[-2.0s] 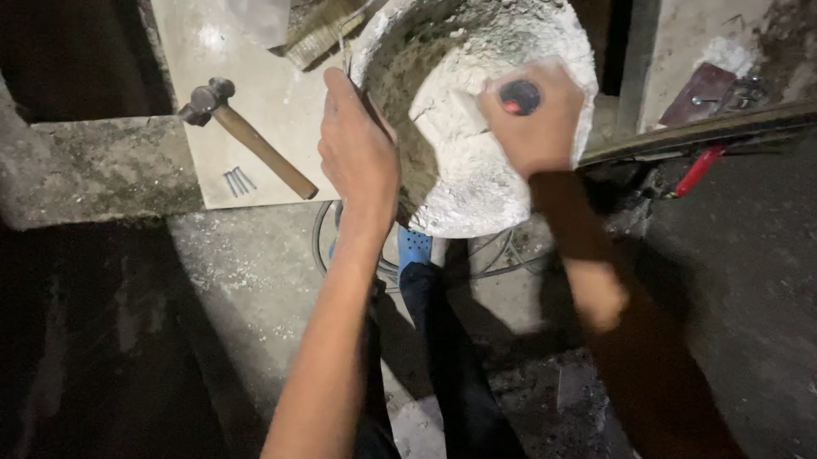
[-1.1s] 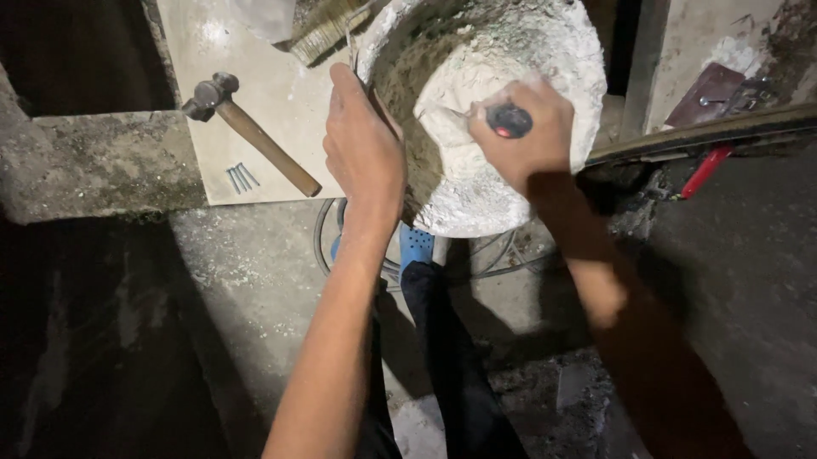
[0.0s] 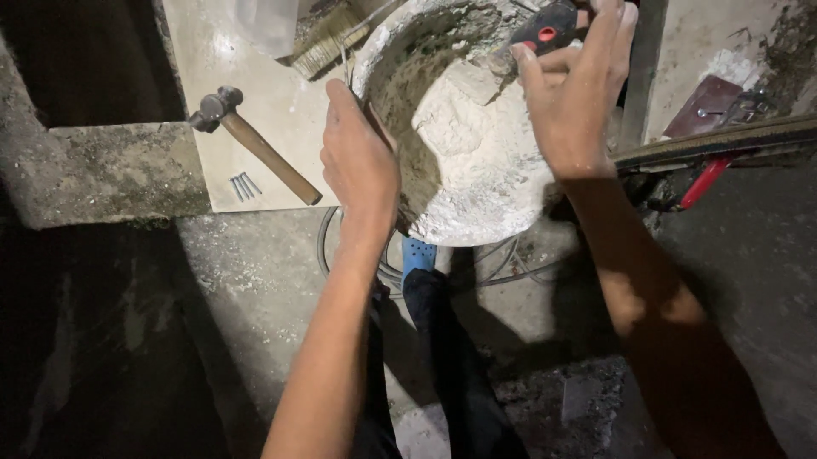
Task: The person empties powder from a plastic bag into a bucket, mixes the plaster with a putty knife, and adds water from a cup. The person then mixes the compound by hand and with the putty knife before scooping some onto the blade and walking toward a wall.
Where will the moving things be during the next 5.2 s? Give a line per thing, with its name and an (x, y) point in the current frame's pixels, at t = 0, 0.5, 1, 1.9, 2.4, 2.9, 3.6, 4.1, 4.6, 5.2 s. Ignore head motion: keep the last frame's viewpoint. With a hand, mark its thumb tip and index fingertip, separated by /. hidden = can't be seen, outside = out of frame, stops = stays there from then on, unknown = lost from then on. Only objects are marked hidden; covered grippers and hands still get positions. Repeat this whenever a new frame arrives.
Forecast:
putty knife with black and red handle: (517, 51) (518, 39) (541, 40) stops
clear plastic bag of powder: (266, 26) (266, 26) (266, 26) outside (195, 9) (454, 147) (510, 146) (516, 140) (520, 132) (518, 139)
left hand: (359, 109)/(335, 80) (369, 106)/(340, 95) (184, 63)/outside (211, 16)/outside (247, 131)/(231, 37) (412, 232)/(423, 165) (448, 166)/(399, 199) (460, 158)/(422, 197) (460, 150)/(423, 181) (453, 164)/(406, 190)
right hand: (527, 53)/outside (516, 54)/(546, 29) outside outside unknown

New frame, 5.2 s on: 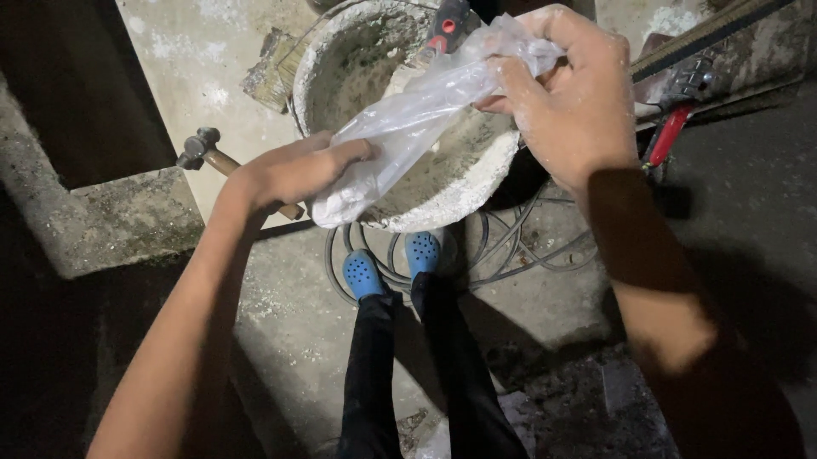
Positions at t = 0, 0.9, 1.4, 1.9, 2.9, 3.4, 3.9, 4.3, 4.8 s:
putty knife with black and red handle: (444, 33) (444, 33) (444, 33) (444, 33) (444, 33) (414, 97) (430, 133) (424, 127) (434, 143)
clear plastic bag of powder: (419, 117) outside outside (206, 12) (200, 42) stops
left hand: (377, 150)/(354, 183) (214, 118)/(132, 10) (98, 22)/outside (161, 42)/(101, 6) (301, 93)/(239, 50) (311, 102)/(269, 61) (280, 79)/(279, 68) (298, 101)/(272, 69) (289, 92)/(268, 68)
right hand: (502, 57)/(495, 45) outside unknown

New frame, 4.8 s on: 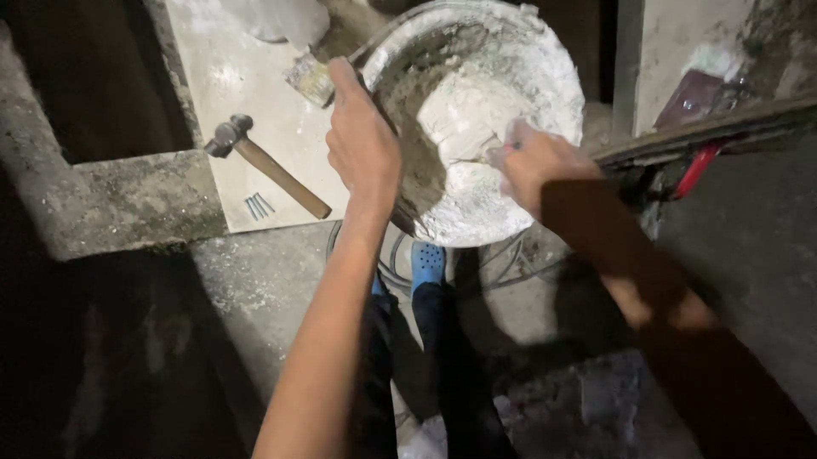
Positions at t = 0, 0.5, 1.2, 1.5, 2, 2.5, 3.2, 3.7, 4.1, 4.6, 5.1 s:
putty knife with black and red handle: (492, 158) (488, 155) (481, 162) (500, 163) (482, 160) (469, 146) (492, 138) (492, 121) (494, 152) (500, 165) (491, 168)
left hand: (359, 92)/(339, 63) (359, 95)/(340, 61) (355, 88)/(342, 65) (354, 86)/(339, 65) (355, 91)/(337, 65) (361, 106)/(342, 69) (357, 104)/(340, 71) (359, 103)/(335, 65) (358, 101)/(338, 66) (359, 108)/(335, 67) (355, 99)/(336, 67)
right hand: (491, 172)/(499, 163) (498, 181)/(490, 154) (471, 163)/(487, 147) (497, 164)/(516, 153) (523, 165)/(528, 156) (501, 136)/(502, 137) (505, 153)/(510, 136) (506, 151)/(501, 131) (499, 165)/(503, 153) (505, 169)/(519, 159) (503, 169)/(511, 149)

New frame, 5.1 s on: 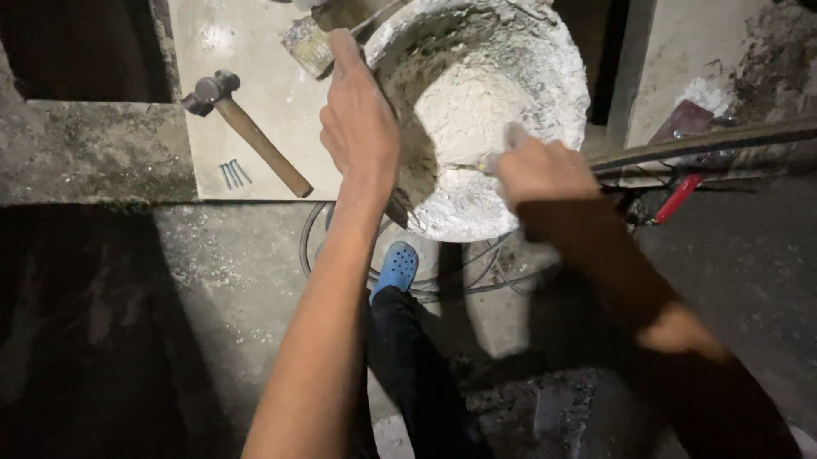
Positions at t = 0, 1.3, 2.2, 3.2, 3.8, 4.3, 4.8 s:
putty knife with black and red handle: (489, 167) (480, 118) (479, 134) (489, 154) (493, 141) (474, 155) (500, 152)
left hand: (359, 71)/(343, 33) (361, 78)/(333, 33) (360, 80)/(334, 30) (366, 88)/(336, 33) (368, 97)/(334, 32) (365, 92)/(336, 32) (370, 97)/(346, 39)
right hand: (502, 169)/(512, 149) (490, 133)/(501, 120) (490, 148)/(499, 136) (497, 158)/(506, 164) (500, 135)/(509, 138) (478, 162)/(476, 147) (513, 169)/(514, 158)

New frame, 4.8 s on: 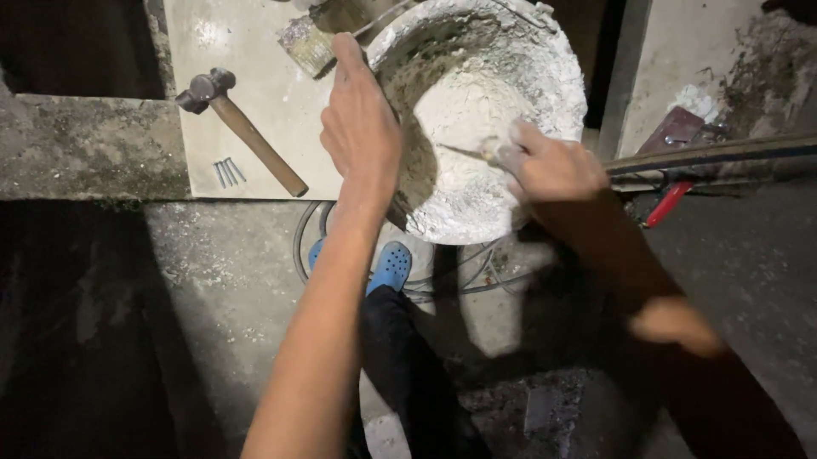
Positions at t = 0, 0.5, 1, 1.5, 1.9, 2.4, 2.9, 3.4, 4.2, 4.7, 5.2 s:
putty knife with black and red handle: (493, 157) (479, 150) (493, 158) (499, 162) (506, 156) (483, 123) (485, 141) (471, 166) (449, 154) (503, 173) (511, 168)
left hand: (365, 100)/(342, 41) (364, 95)/(336, 37) (365, 97)/(340, 37) (366, 92)/(348, 40) (369, 95)/(343, 42) (367, 93)/(336, 40) (366, 90)/(348, 42) (367, 85)/(346, 39) (372, 95)/(343, 41) (364, 78)/(345, 51) (365, 92)/(336, 40)
right hand: (505, 173)/(506, 163) (489, 148)/(494, 149) (515, 161)/(514, 157) (521, 165)/(522, 164) (515, 153)/(520, 150) (496, 133)/(500, 131) (492, 141)/(504, 150) (480, 170)/(475, 158) (458, 160)/(451, 152) (520, 181)/(525, 181) (518, 168)/(530, 165)

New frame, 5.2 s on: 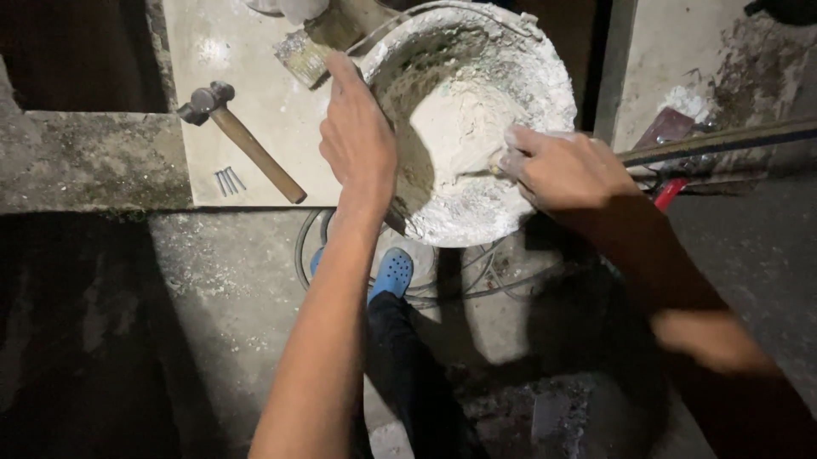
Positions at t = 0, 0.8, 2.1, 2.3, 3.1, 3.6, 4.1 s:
putty knife with black and red handle: (500, 167) (481, 152) (481, 125) (473, 122) (457, 135) (463, 137) (490, 137)
left hand: (355, 97)/(326, 49) (356, 93)/(334, 52) (358, 96)/(334, 55) (359, 98)/(335, 58) (361, 107)/(329, 51) (369, 113)/(329, 52) (369, 111)/(333, 57)
right hand: (506, 167)/(520, 164) (510, 146)/(505, 141) (484, 137)/(500, 117) (480, 142)/(495, 132) (453, 152)/(464, 143) (472, 149)/(483, 138) (492, 150)/(505, 139)

